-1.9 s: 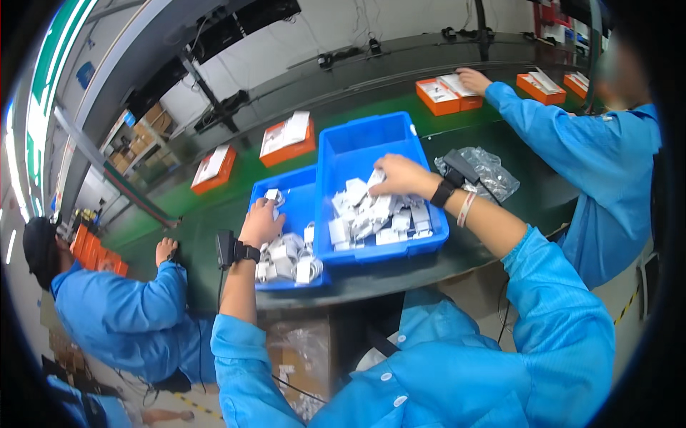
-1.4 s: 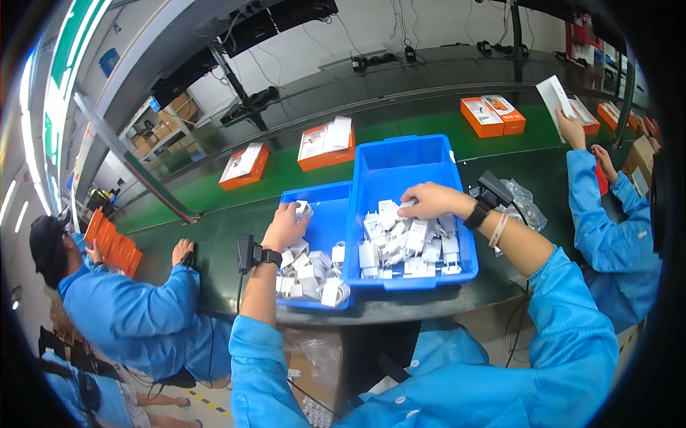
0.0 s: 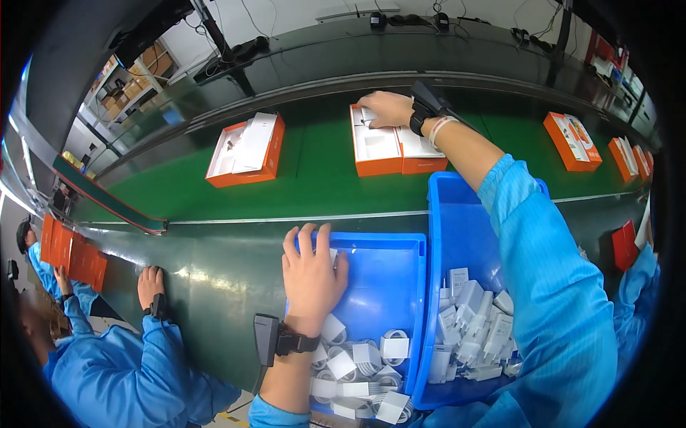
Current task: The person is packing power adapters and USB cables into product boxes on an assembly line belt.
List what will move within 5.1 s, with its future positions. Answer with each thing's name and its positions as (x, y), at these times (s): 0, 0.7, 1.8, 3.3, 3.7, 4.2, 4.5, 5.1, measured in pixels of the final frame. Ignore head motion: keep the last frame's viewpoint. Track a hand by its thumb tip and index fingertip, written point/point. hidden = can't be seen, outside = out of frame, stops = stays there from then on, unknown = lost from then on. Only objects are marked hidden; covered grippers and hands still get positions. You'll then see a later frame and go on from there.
white power adapter: (368, 113) (489, 126) stops
coiled white USB cable: (332, 258) (328, 278) (411, 150) (508, 158) stops
white power adapter: hidden hidden hidden (473, 302) (472, 249) (474, 241) (480, 229) (344, 105)
left hand: (340, 257)/(326, 227) (278, 232)/(283, 219) (292, 227)/(296, 225) (306, 234)/(303, 229) (307, 237)/(305, 230) (310, 238)/(306, 231) (321, 239)/(316, 231) (337, 243)/(333, 230)
right hand: (373, 124)/(363, 108) (344, 272)/(325, 270) (418, 152)/(400, 136) (468, 310)/(460, 289) (478, 258)/(475, 246) (481, 246)/(472, 223) (484, 238)/(480, 206) (353, 108)/(344, 93)

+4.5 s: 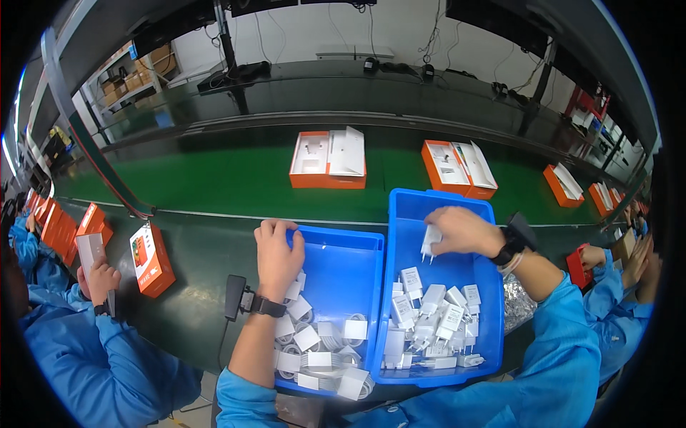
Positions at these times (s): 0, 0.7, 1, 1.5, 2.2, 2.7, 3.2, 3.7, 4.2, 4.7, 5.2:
white power adapter: (431, 240) (328, 133) (334, 144) (364, 145) (456, 153) stops
coiled white USB cable: hidden hidden hidden hidden hidden (319, 270) (331, 271) (361, 188) (413, 171) (419, 175) (458, 176)
coiled white USB cable: (293, 288) (293, 288) (293, 288) (293, 288) (293, 288) (306, 273) (318, 271) stops
left hand: (297, 235)/(294, 228) (311, 239)/(308, 228) (312, 240)/(309, 229) (306, 231)/(303, 221) (270, 229)/(269, 215) (275, 229)/(273, 217) (278, 228)/(276, 219) (276, 229)/(276, 222) (275, 229)/(277, 225) stops
right hand: (434, 247)/(432, 222) (336, 137)/(330, 124) (343, 145)/(341, 137) (336, 155)/(337, 155) (313, 296)/(289, 286) (325, 273)/(308, 272) (339, 270)/(331, 261) (366, 203)/(357, 181) (414, 175)/(409, 162) (420, 182)/(416, 172) (416, 251)/(384, 243)

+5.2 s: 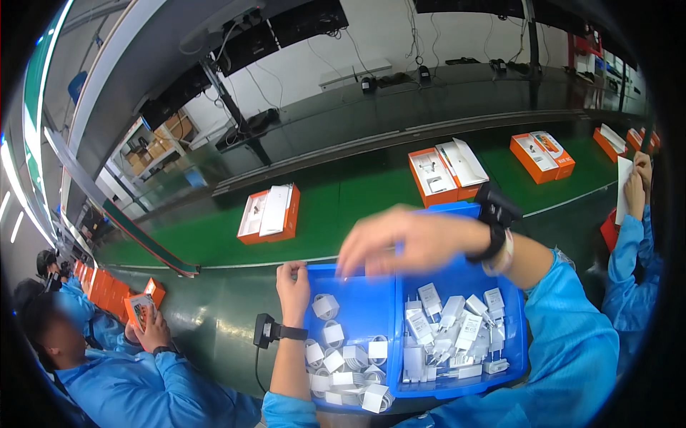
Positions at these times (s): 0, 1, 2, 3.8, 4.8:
white power adapter: (430, 299) (430, 299) (430, 299) (391, 265) (398, 261)
left hand: (300, 270)/(301, 267) (312, 265)/(308, 257) (300, 265)/(300, 260) (312, 272)/(313, 270) (329, 277)/(323, 269)
right hand: (382, 277)/(356, 273) outside (321, 273)/(348, 283) (405, 267)/(387, 247) (412, 267)/(408, 244)

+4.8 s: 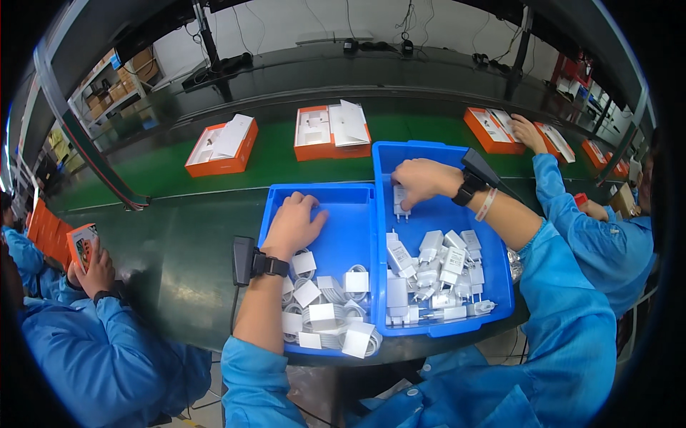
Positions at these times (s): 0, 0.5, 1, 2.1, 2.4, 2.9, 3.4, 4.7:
white power adapter: (401, 199) (328, 101) (338, 114) (384, 121) stops
coiled white USB cable: (303, 263) (303, 263) (303, 263) (300, 264) (298, 266) (302, 257) (402, 136) (466, 137)
left hand: (322, 213)/(314, 204) (337, 217)/(318, 208) (336, 219)/(317, 209) (292, 189)/(295, 195) (289, 187)/(293, 192) (292, 193)/(294, 195) (314, 206)/(308, 209) (307, 213)/(303, 212)
right hand: (411, 209)/(404, 187) (338, 109)/(327, 92) (346, 119)/(343, 109) (309, 269)/(301, 258) (300, 262)/(300, 253) (306, 260)/(299, 241) (408, 141)/(402, 128) (430, 251)/(435, 227)

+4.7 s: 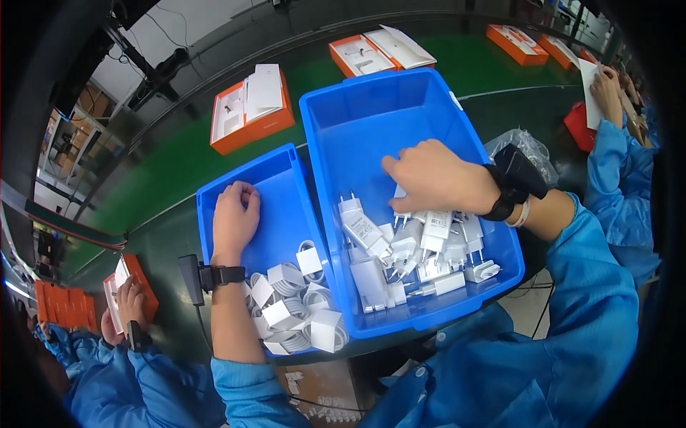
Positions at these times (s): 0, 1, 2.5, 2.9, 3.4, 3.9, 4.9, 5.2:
white power adapter: (402, 201) (381, 182) (300, 43) (293, 66) (299, 69) (354, 44) stops
coiled white USB cable: (285, 279) (285, 279) (285, 279) (285, 279) (285, 279) (285, 278) (360, 51) (369, 69)
left hand: (254, 196)/(251, 197) (259, 194)/(256, 193) (269, 202)/(263, 196) (272, 203)/(266, 197) (264, 199)/(259, 199) (240, 185)/(238, 185) (253, 186)/(251, 188) (251, 190)/(250, 192)
right hand: (398, 204)/(399, 172) (384, 197)/(370, 165) (317, 51)/(296, 41) (307, 63)/(291, 58) (304, 66)/(306, 64) (299, 280)/(283, 265) (368, 60)/(347, 33) (381, 81)/(360, 66)

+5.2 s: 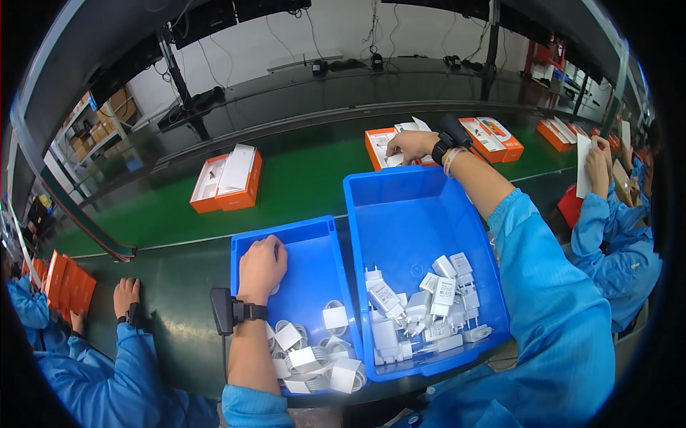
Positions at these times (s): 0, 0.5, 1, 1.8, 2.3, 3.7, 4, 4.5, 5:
coiled white USB cable: (394, 158) (399, 159) (419, 150) (430, 156) (430, 156) hidden hidden hidden hidden
white power adapter: (443, 295) (443, 295) (443, 295) (433, 278) (391, 238) (291, 123) (287, 147) (301, 148) (299, 156)
left hand: (279, 248)/(276, 250) (276, 249)/(274, 250) (279, 244)/(277, 246) (275, 248)/(272, 248) (267, 249)/(266, 251) (302, 260)/(297, 257) (301, 260)/(296, 258) (298, 258)/(292, 255) (253, 238)/(251, 244)
right hand: (403, 171)/(387, 154) (406, 168)/(397, 155) (417, 148)/(407, 144) (436, 293)/(423, 256) (392, 243)/(383, 223) (303, 133)/(292, 114) (296, 151)/(294, 140) (307, 153)/(302, 148) (268, 251)/(257, 245)

